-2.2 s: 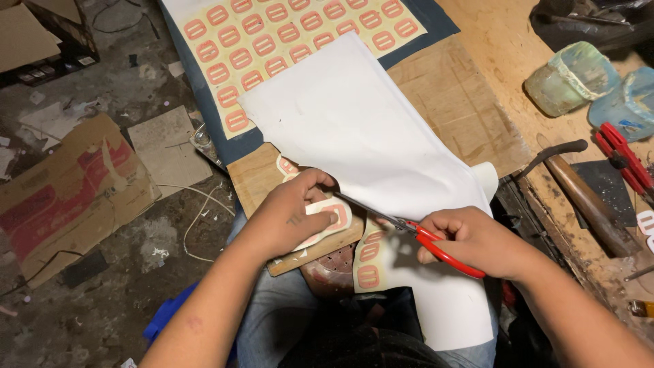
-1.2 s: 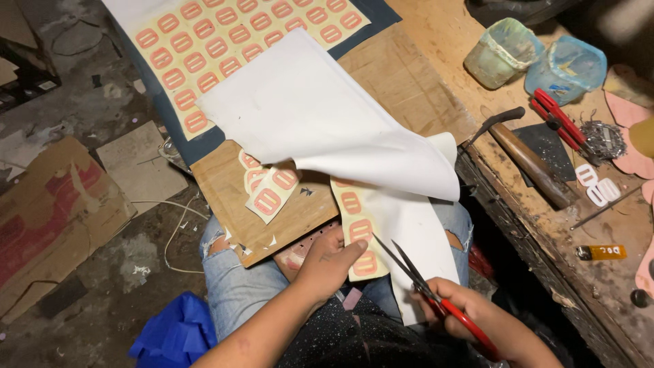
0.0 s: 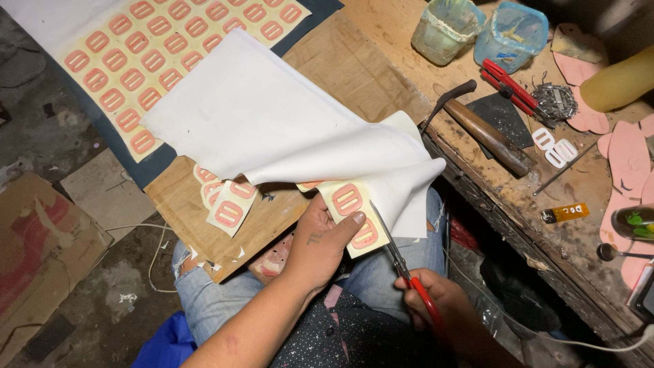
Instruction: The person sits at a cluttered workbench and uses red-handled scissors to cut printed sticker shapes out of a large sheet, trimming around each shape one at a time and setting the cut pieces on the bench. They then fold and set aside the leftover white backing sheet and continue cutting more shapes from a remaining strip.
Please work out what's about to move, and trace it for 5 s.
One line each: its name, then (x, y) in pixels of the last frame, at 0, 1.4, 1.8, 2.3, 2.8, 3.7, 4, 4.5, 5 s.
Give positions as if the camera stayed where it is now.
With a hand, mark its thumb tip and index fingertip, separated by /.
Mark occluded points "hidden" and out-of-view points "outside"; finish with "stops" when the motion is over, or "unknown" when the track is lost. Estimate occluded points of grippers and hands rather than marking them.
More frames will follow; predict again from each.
red-handled scissors: (406, 273) (394, 274) (392, 277) (389, 275) (390, 277) (388, 267) (386, 265) (386, 264) (400, 243)
large white backing sheet: (291, 128) (292, 130) (288, 131) (296, 141) (309, 140) (304, 144) (302, 145) (301, 140) (300, 140)
strip of pink stickers: (354, 215) (346, 235) (340, 241) (344, 238) (328, 220) (350, 222) (347, 223) (332, 218) (318, 226)
left hand: (363, 215)/(360, 193) (352, 231)/(345, 202) (342, 222)/(339, 194) (346, 226)/(343, 199) (301, 146)/(322, 171) (352, 208)/(358, 201) (350, 211)/(355, 198) (338, 210)/(341, 187) (326, 219)/(334, 197)
right hand: (407, 295)/(399, 290) (393, 295)/(390, 290) (395, 302)/(392, 298) (392, 298)/(387, 297) (390, 310)/(394, 297) (389, 285)/(378, 282) (390, 284)/(377, 283) (393, 285)/(378, 285) (409, 273)/(405, 261)

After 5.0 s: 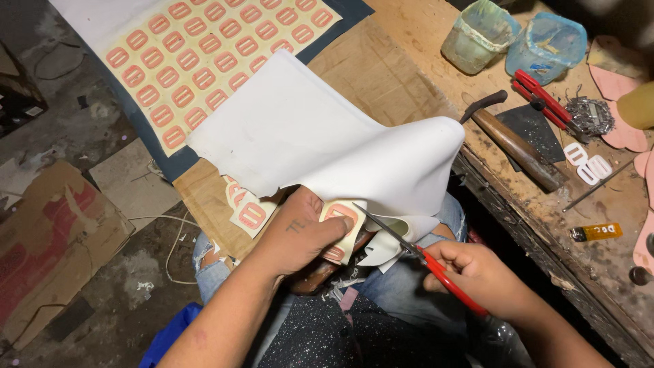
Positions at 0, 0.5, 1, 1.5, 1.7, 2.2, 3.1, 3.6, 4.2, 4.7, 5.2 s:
red-handled scissors: (419, 251) (418, 244) (427, 238) (414, 242) (412, 238) (406, 244) (409, 233) (392, 110) (390, 100) (416, 129) (416, 129)
large white backing sheet: (327, 143) (325, 143) (322, 142) (325, 149) (324, 148) (324, 148) (320, 186) (320, 186) (320, 186) (332, 139) (339, 89)
strip of pink stickers: (340, 229) (344, 230) (335, 224) (334, 246) (332, 245) (332, 250) (302, 252) (221, 214) (211, 219) (232, 213) (220, 152)
left hand: (349, 223)/(358, 201) (350, 229)/(359, 210) (343, 228)/(333, 195) (341, 250)/(346, 197) (337, 250)/(346, 201) (335, 253)/(350, 205) (302, 247)/(309, 209) (194, 178)/(194, 166) (158, 191)/(164, 178) (197, 167)/(198, 159) (264, 161)/(247, 143)
right hand: (427, 282)/(424, 270) (434, 266)/(430, 265) (439, 267)/(436, 254) (430, 269)/(415, 255) (422, 263)/(426, 256) (424, 273)/(424, 259) (424, 272)/(420, 250) (401, 138)/(421, 121) (391, 138)/(410, 136) (403, 139)/(403, 126) outside

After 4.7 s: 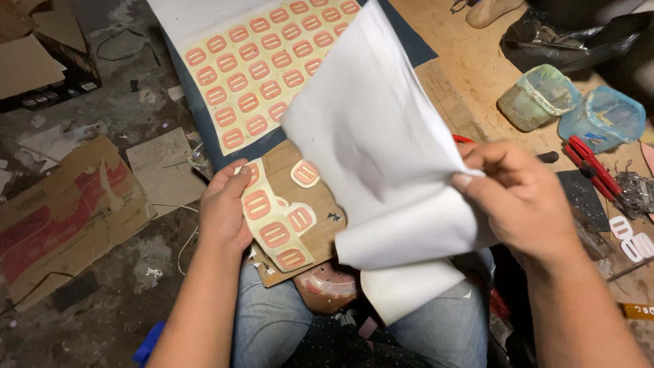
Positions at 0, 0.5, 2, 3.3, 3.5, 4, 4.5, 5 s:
large white backing sheet: (386, 169) (397, 122) (408, 123) (404, 127) (405, 126) (421, 137) (424, 134) (417, 144)
strip of pink stickers: (268, 220) (276, 159) (290, 198) stops
left hand: (247, 170)/(248, 162) (317, 177)/(302, 157) (365, 238)/(365, 223) (345, 240)/(364, 233) (347, 241)/(362, 235) (354, 238)/(361, 228) (363, 240)/(363, 228) (347, 195)/(368, 189)
right hand: (464, 183)/(466, 171) outside (387, 258)/(377, 247) (356, 279)/(351, 249) (362, 249)/(356, 227) (373, 243)/(373, 227) (381, 242)/(384, 227) (396, 240)/(392, 218)

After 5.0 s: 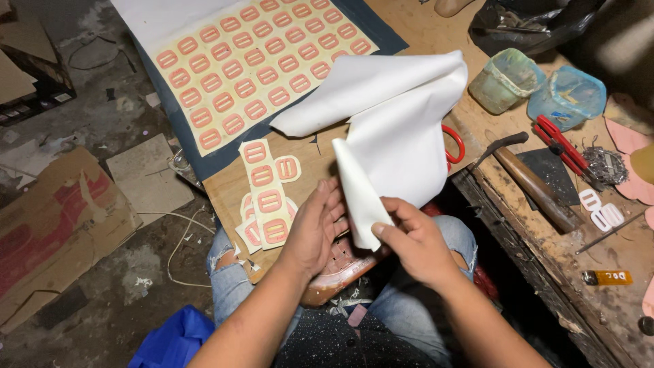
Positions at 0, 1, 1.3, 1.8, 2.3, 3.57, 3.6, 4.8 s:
large white backing sheet: (393, 133) (388, 148) (387, 138) (393, 142) (390, 150) (403, 167) (404, 167) (406, 160)
left hand: (327, 187)/(348, 180) (326, 118)/(327, 122) (332, 26)/(328, 34) (348, 209)/(331, 190) (317, 228)/(307, 190) (290, 250)/(289, 233) (296, 246)/(295, 230) (354, 278)/(361, 248)
right hand: (379, 228)/(373, 207) (386, 256)/(392, 221) (388, 272)/(388, 236) (375, 242)/(372, 223) (404, 233)/(442, 207) (442, 254)/(450, 234) (442, 254)/(448, 236) (466, 263)/(458, 247)

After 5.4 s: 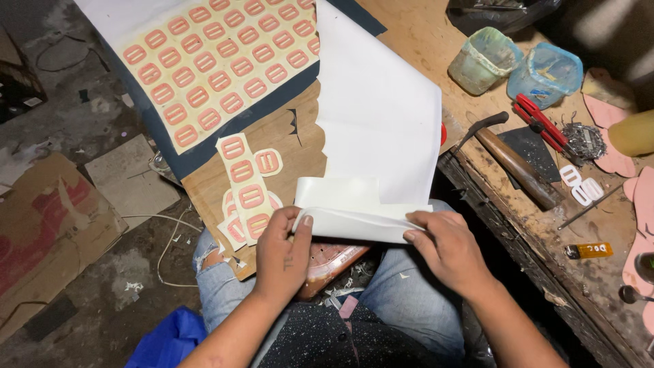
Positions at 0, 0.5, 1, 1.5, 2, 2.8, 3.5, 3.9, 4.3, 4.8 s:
large white backing sheet: (376, 133) (371, 130) (370, 124) (346, 132) (329, 161) (318, 221) (337, 230) (333, 238) (346, 195) outside
left hand: (308, 219)/(304, 214) (302, 206)/(297, 191) (311, 185)/(291, 169) (335, 213)/(333, 207) (309, 225)/(302, 194) (325, 235)/(324, 208) (342, 240)/(322, 200) (348, 250)/(349, 220) (348, 258)/(328, 194) (289, 244)/(286, 213)
right hand: (407, 235)/(410, 215) (369, 230)/(355, 207) (360, 210)/(362, 185) (354, 208)/(350, 188) (336, 249)/(332, 213) (343, 250)/(342, 221) (365, 251)/(350, 228) (358, 240)/(371, 215) (392, 250)/(401, 201) outside

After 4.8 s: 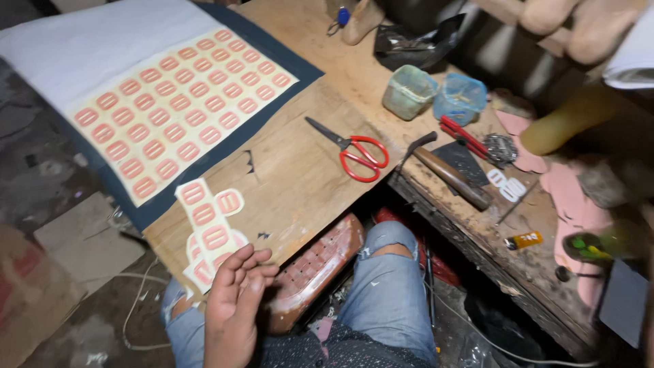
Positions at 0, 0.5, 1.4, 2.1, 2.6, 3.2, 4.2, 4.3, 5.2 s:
red-handled scissors: (349, 147) (349, 147) (351, 160) (310, 271) (305, 271) (304, 271) (324, 281) (329, 285) (318, 275)
strip of pink stickers: (209, 225) (211, 231) (273, 179) (298, 214) (298, 220) (303, 211) stops
single pink sticker cutout: hidden hidden hidden hidden hidden (266, 250) (280, 269) (282, 270) (292, 263)
left hand: (257, 278)/(252, 249) (247, 272)/(200, 250) (252, 194)/(239, 169) (264, 237)/(256, 232) (262, 246)/(255, 242) (263, 246)/(256, 237) (281, 266)/(267, 240) (283, 267)/(269, 240) (297, 260)/(304, 255)

